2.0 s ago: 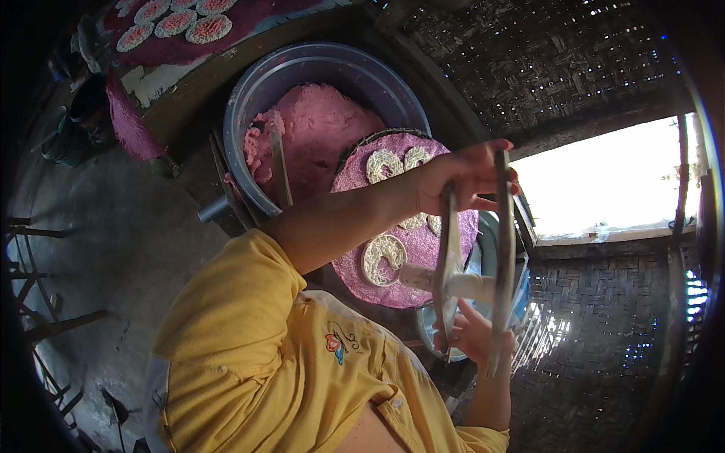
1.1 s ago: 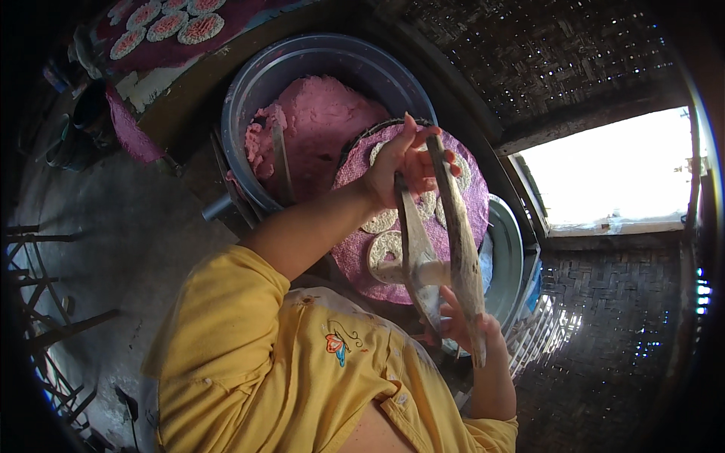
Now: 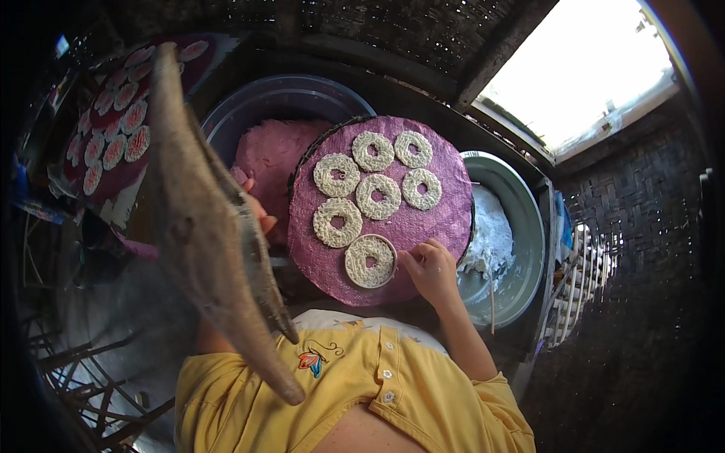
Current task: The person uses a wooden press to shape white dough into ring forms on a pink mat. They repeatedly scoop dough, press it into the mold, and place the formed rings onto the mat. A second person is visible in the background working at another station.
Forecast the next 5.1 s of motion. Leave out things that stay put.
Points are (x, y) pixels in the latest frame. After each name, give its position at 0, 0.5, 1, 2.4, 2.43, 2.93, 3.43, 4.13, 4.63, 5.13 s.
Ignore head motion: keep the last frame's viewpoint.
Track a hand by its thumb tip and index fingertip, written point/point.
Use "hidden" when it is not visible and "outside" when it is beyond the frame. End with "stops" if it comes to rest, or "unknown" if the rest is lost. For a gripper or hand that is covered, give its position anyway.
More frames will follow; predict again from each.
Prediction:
light wooden press for white dough: (213, 232) (192, 240) (194, 239) (470, 241) (469, 239) (452, 228) (455, 206) (442, 182) (301, 182) (209, 204)
thin ring mold: (370, 262) (372, 261) (411, 237) (406, 235) (406, 235) (406, 235) (406, 235) (406, 235) (406, 235) (425, 220)
left hand: (255, 194)/(257, 172) (243, 194)/(246, 177) (244, 192)/(246, 178) (425, 89)/(472, 86) (417, 88)/(466, 92) (375, 106)/(415, 117) (377, 92)/(409, 105) (333, 56)/(398, 61) (334, 184)/(328, 156) (263, 170)/(263, 155)
right hand: (403, 255)/(410, 258) (399, 258)/(405, 260) (439, 240)/(445, 246) (536, 261)/(457, 275) (534, 257)/(459, 273) (504, 249)/(456, 264) (496, 231)/(473, 247) (472, 248)/(453, 227) (432, 226)/(436, 226) (451, 225)/(451, 231)

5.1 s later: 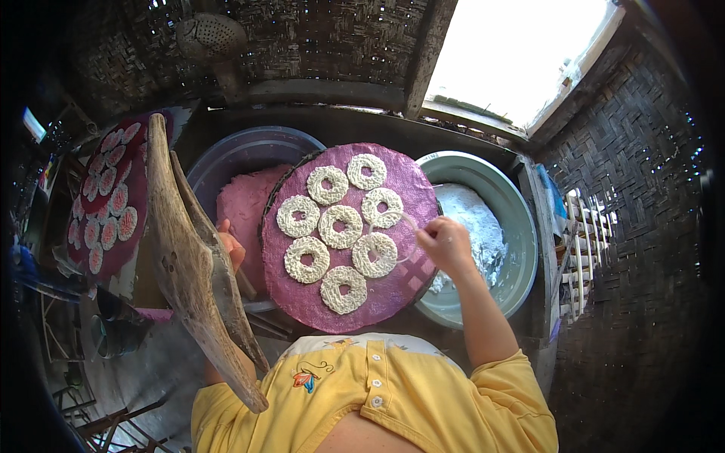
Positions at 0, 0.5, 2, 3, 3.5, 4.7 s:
light wooden press for white dough: (195, 266) (212, 259) (428, 194) (481, 178) (456, 358) hidden
thin ring mold: (393, 237) (416, 237) stops
left hand: (233, 228)/(232, 213) (247, 231)/(247, 218) (342, 117)/(377, 111) (251, 79)/(319, 57) (163, 302)/(172, 293) (233, 296)/(209, 277)
right hand: (422, 234)/(425, 239) (439, 234)/(445, 235) (470, 214)/(461, 246) (485, 284)/(490, 251) (453, 385)/(463, 367) (391, 346)/(412, 263)

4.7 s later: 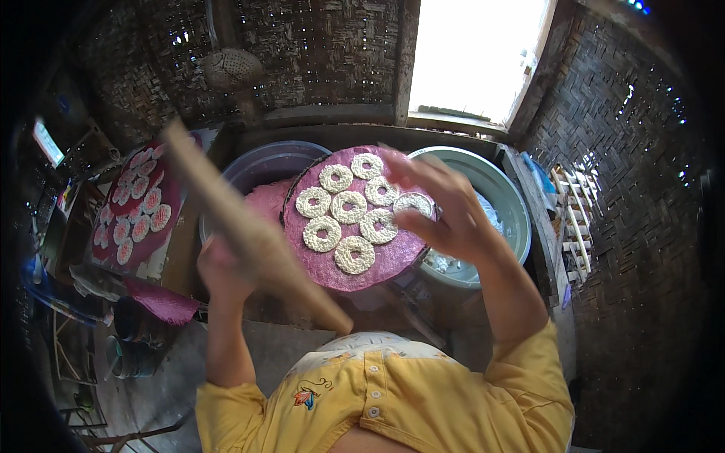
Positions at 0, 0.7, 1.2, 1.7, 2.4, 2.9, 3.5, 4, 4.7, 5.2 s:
dark wooden press handle with metal barrel: (249, 249) (301, 277) (203, 259) (116, 317) (142, 315) (139, 315) (208, 249) (224, 237) (221, 238) (209, 239)
wooden plunger smeared with pink dough: (258, 236) (366, 178) (416, 119) (174, 290) (172, 287) (175, 291) (200, 260) hidden hidden (219, 266)
flat wooden spatula: hidden hidden hidden (248, 246) (269, 234) (263, 256) (264, 209) (208, 203) (195, 197) (204, 198)
scoop of pink dough: hidden hidden hidden hidden hidden (248, 249) (225, 213) (178, 230) (168, 236) (167, 226)
left hand: (260, 249)/(241, 233) (313, 279)/(303, 248) (235, 277)/(227, 235) (120, 316)/(118, 295) (144, 305)/(141, 287) (148, 306)/(140, 289) (191, 262)/(180, 237) (214, 249)/(206, 223) (207, 246)/(200, 226) (196, 239)/(191, 219)
right hand: (384, 226)/(387, 155) (388, 232)/(358, 128) (535, 124)/(548, 112) (262, 253)/(268, 251) (281, 237)/(282, 236) (269, 271)/(277, 267) (278, 220)/(279, 216) (204, 222)/(192, 211) (213, 192)/(205, 182) (227, 189)/(220, 181)

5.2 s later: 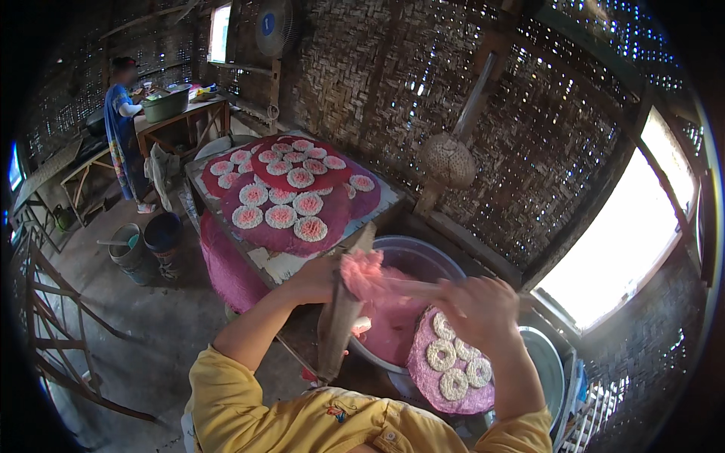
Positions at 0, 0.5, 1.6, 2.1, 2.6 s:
dark wooden press handle with metal barrel: (347, 289) (357, 285) (357, 277) (263, 241) (337, 288)
wooden plunger smeared with pink dough: (358, 327) (373, 311) (373, 317) (323, 310) (434, 346)
flat wooden spatula: (428, 290) (397, 304) (404, 277) (403, 298) (373, 335)
scoop of pink dough: (362, 273) (363, 272) (364, 253) (265, 236) (337, 288)
left hand: (355, 290)/(361, 270) (366, 288)/(367, 264) (364, 285)/(363, 262) (286, 255)/(282, 245) (355, 316)/(372, 250)
right hand: (450, 299)/(452, 290) (406, 316)/(408, 312) (410, 289)/(422, 282) (409, 314)/(414, 308) (463, 349)/(414, 334)

